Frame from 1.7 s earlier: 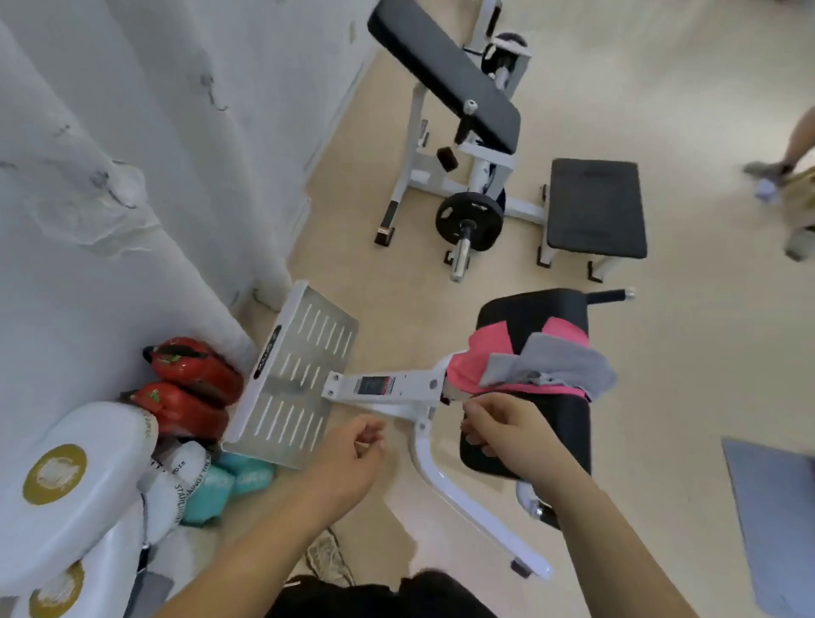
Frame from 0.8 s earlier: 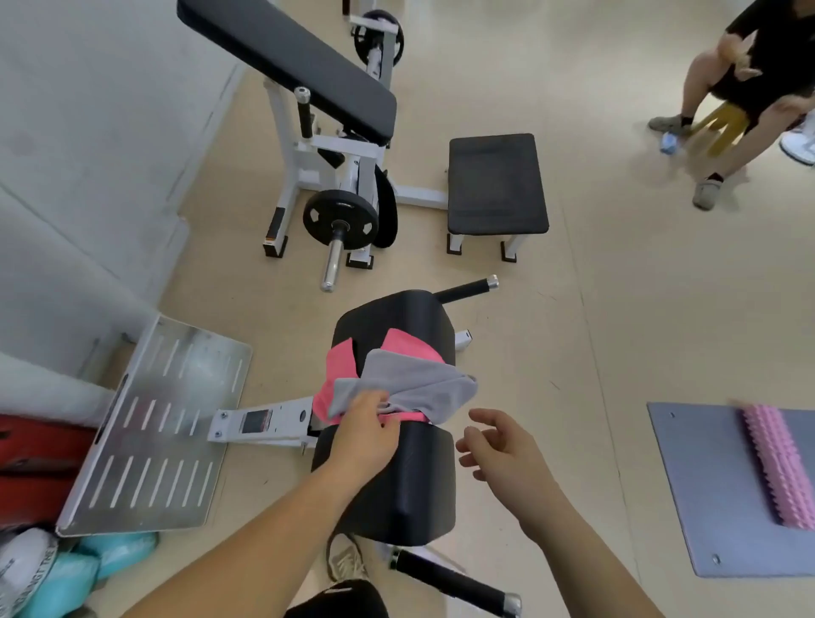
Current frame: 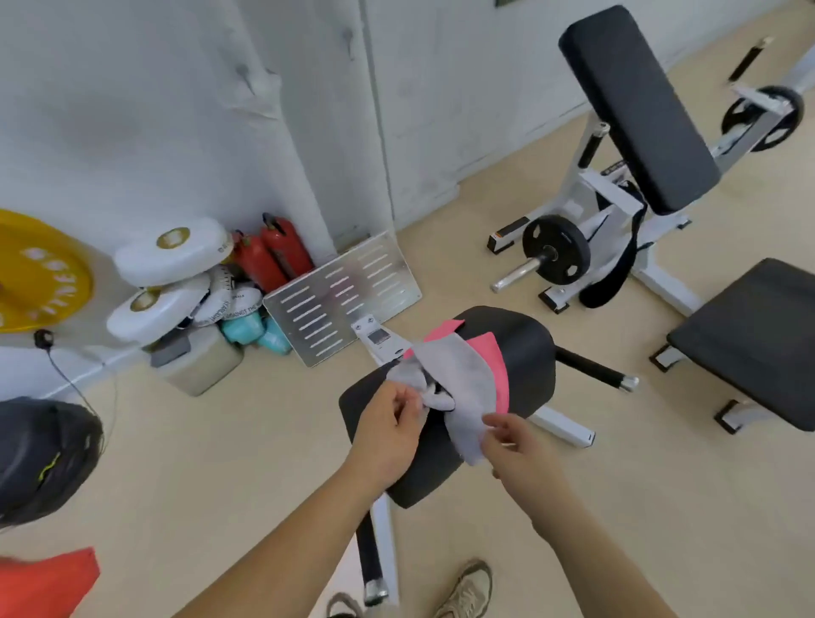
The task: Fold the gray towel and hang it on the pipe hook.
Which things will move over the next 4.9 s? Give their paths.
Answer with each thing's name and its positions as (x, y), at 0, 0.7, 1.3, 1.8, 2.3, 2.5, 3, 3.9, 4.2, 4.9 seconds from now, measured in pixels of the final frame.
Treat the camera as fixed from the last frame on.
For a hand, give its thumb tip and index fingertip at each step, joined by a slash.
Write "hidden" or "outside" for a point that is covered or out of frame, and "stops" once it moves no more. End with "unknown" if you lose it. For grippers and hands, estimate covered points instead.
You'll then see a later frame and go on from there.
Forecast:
gray towel: (452, 385) (354, 595) (508, 585) (587, 451) (438, 258) (399, 172) (445, 378) (488, 433) (459, 407) (440, 404)
left hand: (416, 398)/(419, 405) (261, 583)/(255, 572) (466, 613)/(434, 611) (599, 419)/(561, 441) (312, 169)/(290, 183) (246, 122)/(235, 121) (436, 474)/(416, 467) (449, 538)/(473, 530) (384, 433)/(396, 434) (342, 370)/(351, 372)
right hand: (485, 434)/(480, 416) outside outside (731, 391)/(706, 389) outside outside (571, 332)/(543, 349) (597, 398)/(608, 422) (514, 328)/(519, 346) (434, 314)/(438, 322)

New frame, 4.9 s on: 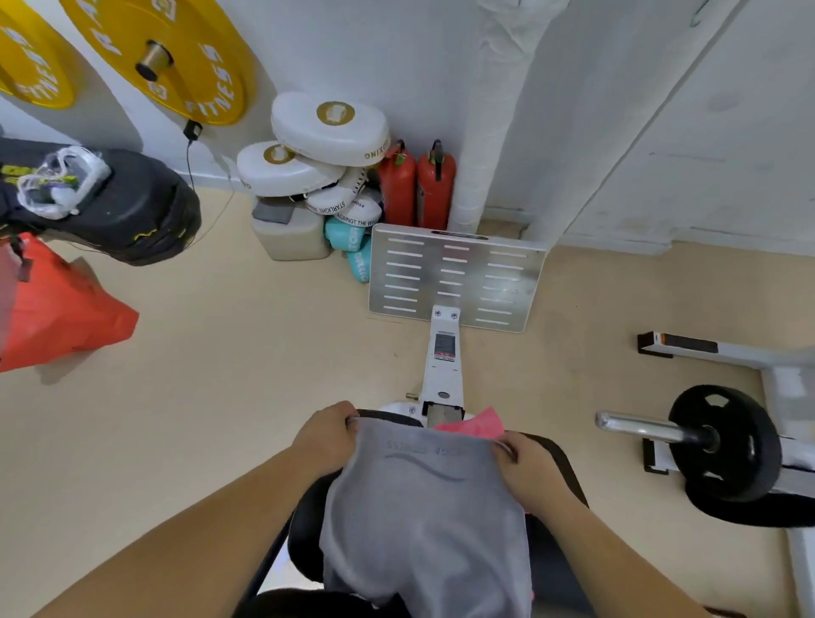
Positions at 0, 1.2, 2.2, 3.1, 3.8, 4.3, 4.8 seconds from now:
gray towel: (427, 516) (426, 525) outside outside (413, 606) (412, 533) (411, 535)
left hand: (350, 420)/(357, 430) (362, 447)/(357, 443) outside outside (277, 586)/(286, 593) (313, 474)/(321, 476) (325, 498)/(322, 492)
right hand: (495, 449)/(491, 461) (507, 472)/(498, 468) outside outside (528, 582)/(530, 588) (501, 484)/(503, 490) (494, 499)/(503, 499)

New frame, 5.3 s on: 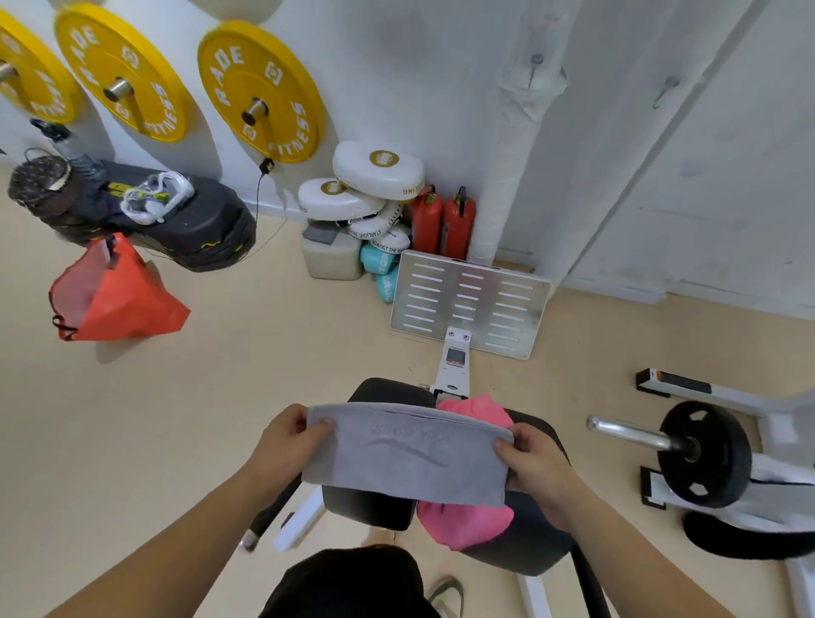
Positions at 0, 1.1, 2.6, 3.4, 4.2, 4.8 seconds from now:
gray towel: (407, 454) (372, 437) (394, 438) (403, 457) (383, 593) (159, 529)
left hand: (329, 420)/(321, 431) (402, 410)/(399, 417) (391, 443)/(389, 414) (405, 460)/(404, 427) outside/(353, 555) (112, 526)/(97, 477)
right hand: (494, 441)/(493, 443) (422, 459)/(402, 432) (399, 450)/(399, 412) (426, 455)/(440, 409) (420, 608)/(431, 562) (232, 521)/(226, 481)

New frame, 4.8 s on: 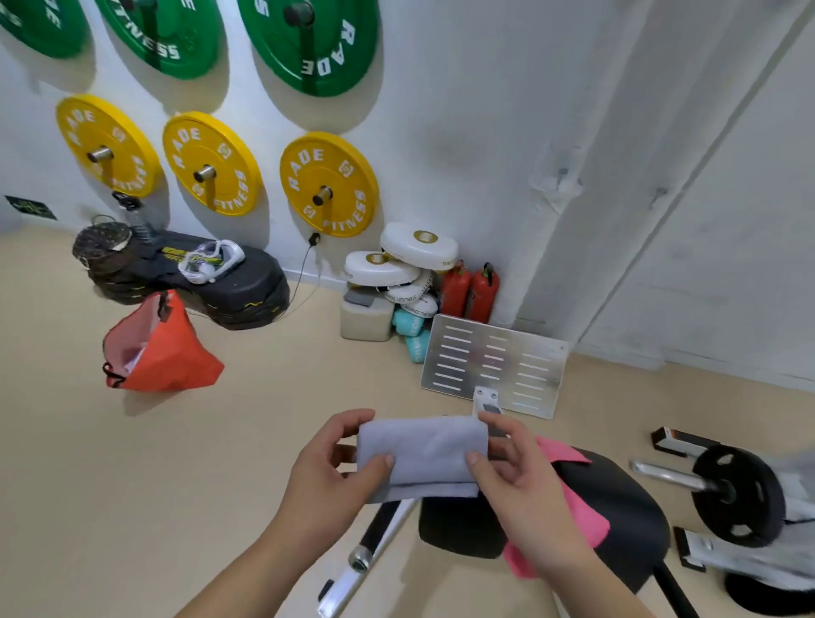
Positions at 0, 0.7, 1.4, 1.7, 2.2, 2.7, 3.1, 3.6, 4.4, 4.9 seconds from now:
gray towel: (423, 456) (289, 304) (456, 211) (506, 188) (558, 178) (552, 197) (554, 199) (553, 201) (556, 190) (554, 190)
left hand: (387, 455)/(376, 417) (237, 275)/(243, 254) (434, 176)/(436, 166) (488, 158)/(489, 149) (541, 158)/(540, 154) (542, 178)/(535, 178) (545, 178)/(554, 180) (555, 184)/(555, 179) (540, 169)/(545, 164) (520, 199)/(528, 196)
right hand: (469, 455)/(474, 418) (310, 289)/(315, 270) (481, 194)/(488, 180) (528, 170)/(538, 165) (581, 157)/(590, 144) (568, 175)/(572, 174) (567, 176)/(567, 186) (568, 185)/(565, 186) (582, 177)/(578, 170) (561, 206)/(557, 202)

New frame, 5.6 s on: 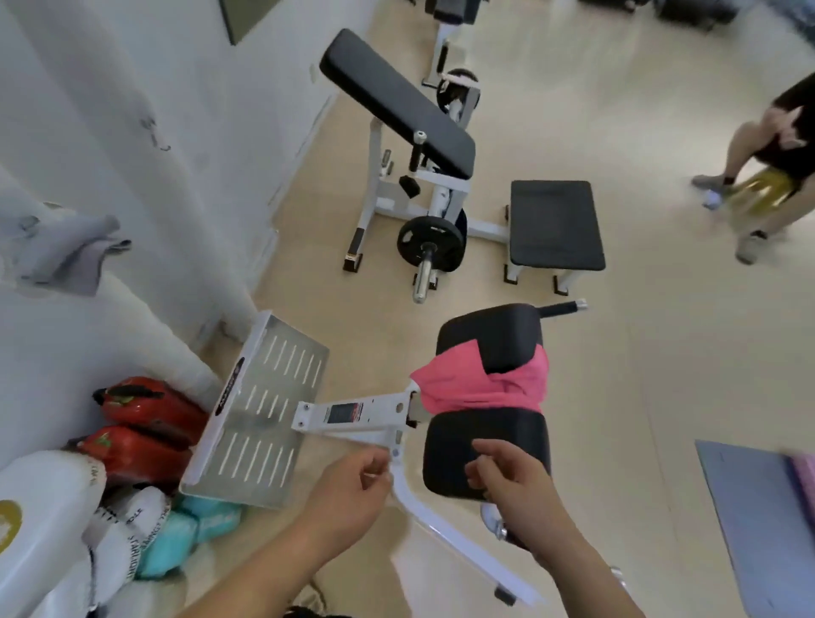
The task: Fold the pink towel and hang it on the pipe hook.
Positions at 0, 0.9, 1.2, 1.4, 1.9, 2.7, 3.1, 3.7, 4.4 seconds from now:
pink towel: (481, 384) (536, 372) (539, 368) (573, 359) (727, 322) (623, 204) (696, 321) (762, 380) (626, 390)
left hand: (386, 476)/(395, 470) (560, 364)/(549, 352) (542, 361)/(541, 356) (566, 354)/(569, 357) (703, 283)/(720, 272) (602, 156)/(617, 143) (698, 387)/(683, 371) (744, 497)/(751, 476) (576, 472)/(582, 466)
right hand: (484, 467)/(470, 449) (669, 384)/(653, 374) (653, 366)/(639, 362) (661, 348)/(649, 349) (681, 318)/(638, 273) (605, 142)/(610, 145) (627, 284)/(628, 287) (689, 333)/(700, 328) (573, 335)/(581, 342)

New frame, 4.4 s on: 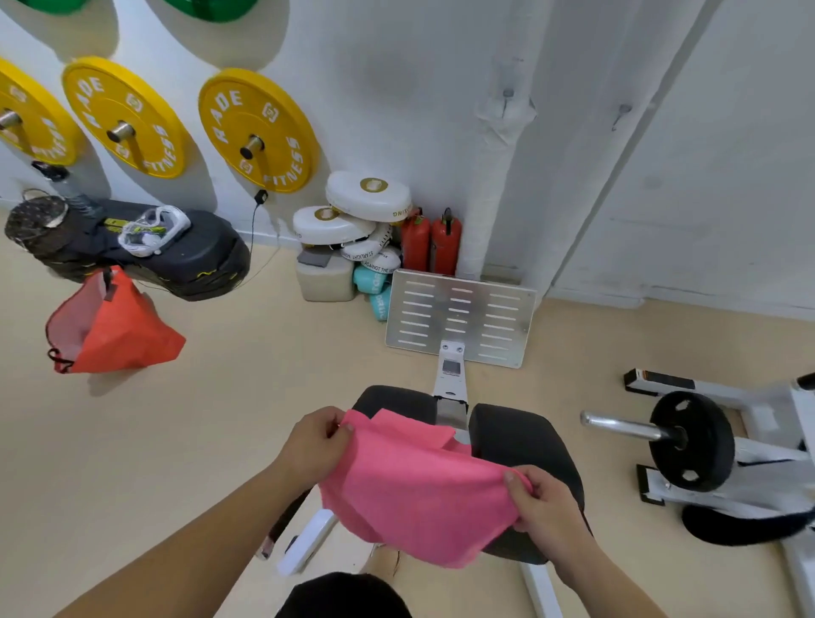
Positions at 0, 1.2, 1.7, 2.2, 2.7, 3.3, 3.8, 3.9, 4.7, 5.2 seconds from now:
pink towel: (420, 487) (421, 440) (489, 399) (530, 397) (495, 382) (428, 312) (393, 436) (392, 447) (400, 446) (383, 445)
left hand: (345, 426)/(350, 437) (394, 402)/(394, 396) (508, 374)/(511, 342) (461, 371)/(453, 356) (399, 334)/(395, 331) (335, 312)/(349, 312) (301, 456)/(308, 461) (302, 465)/(307, 471) (333, 399)/(342, 400) (353, 425)/(340, 428)
right hand: (508, 474)/(498, 484) (486, 434)/(486, 412) (495, 359)/(508, 384) (610, 377)/(613, 388) (573, 359)/(582, 363) (508, 344)/(515, 338) (476, 507)/(477, 509) (478, 514)/(483, 520) (472, 435)/(470, 443) (422, 445)/(423, 428)

